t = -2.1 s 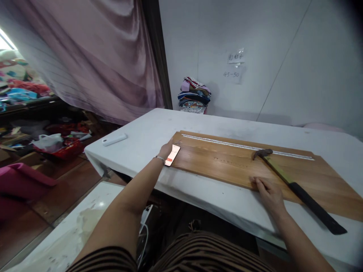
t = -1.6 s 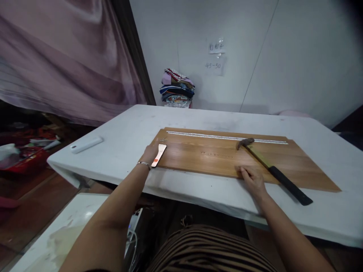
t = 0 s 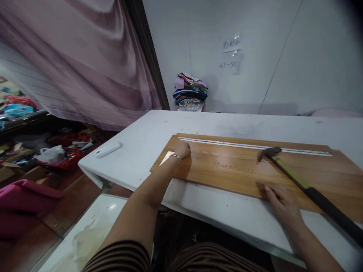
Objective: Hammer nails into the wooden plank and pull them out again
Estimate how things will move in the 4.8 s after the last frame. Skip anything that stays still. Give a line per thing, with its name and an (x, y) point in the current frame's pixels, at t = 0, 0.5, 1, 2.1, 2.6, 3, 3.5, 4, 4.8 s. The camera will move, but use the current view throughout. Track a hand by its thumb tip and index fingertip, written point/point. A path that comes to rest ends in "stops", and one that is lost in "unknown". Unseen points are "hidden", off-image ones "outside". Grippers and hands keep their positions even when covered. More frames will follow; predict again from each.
single small metal nail: hidden hidden hidden hidden hidden hidden (219, 160) (229, 165) (234, 170)
left hand: (191, 150)/(191, 151) (171, 149)/(174, 147) (182, 149)/(183, 149) (188, 154)/(189, 154) (187, 153)/(189, 154) (188, 153)/(190, 148) (222, 158)/(218, 157) (230, 163)/(227, 163) (231, 173)/(236, 174)
right hand: (265, 189)/(261, 189) (265, 189)/(261, 188) (265, 188)/(261, 188) (265, 187)/(261, 188) (264, 186)/(260, 187) (265, 186)/(260, 187) (253, 177)/(250, 173) (231, 167)/(228, 169) (233, 171)/(234, 177)

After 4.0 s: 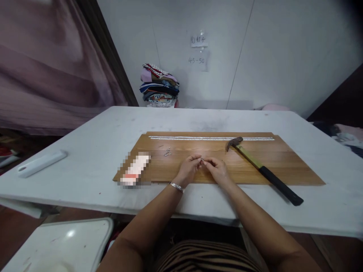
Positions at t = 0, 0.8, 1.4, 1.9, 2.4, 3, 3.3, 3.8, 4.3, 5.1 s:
claw hammer with yellow and black handle: (260, 168) (260, 168) (260, 168) (260, 168) (260, 168) (258, 165) (261, 168) (253, 175) (252, 178) (250, 184)
single small metal nail: (202, 159) (207, 164) (204, 162) hidden hidden (188, 154) (189, 156) (190, 157) stops
left hand: (203, 158)/(200, 158) (204, 167)/(209, 167) (199, 163)/(201, 164) (169, 155)/(169, 157) (168, 153)/(171, 153) (188, 153)/(189, 155) (188, 155)/(190, 157) stops
right hand: (203, 162)/(202, 163) (206, 165)/(207, 170) (206, 166)/(201, 165) (206, 167)/(203, 169) (207, 168)/(204, 169) (245, 154)/(244, 151) (246, 159)/(245, 155) (239, 162)/(241, 162) unknown

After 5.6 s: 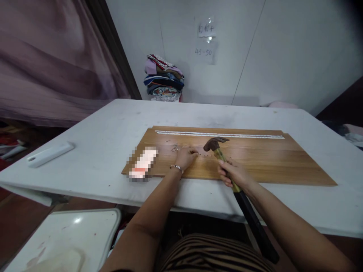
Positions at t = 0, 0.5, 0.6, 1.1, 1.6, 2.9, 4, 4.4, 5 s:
claw hammer with yellow and black handle: (237, 190) (228, 185) (226, 185) stops
right hand: (216, 161)/(219, 162) (207, 160)/(212, 160) (206, 159)/(210, 160) (206, 151)/(207, 156) (205, 155)/(210, 159) stops

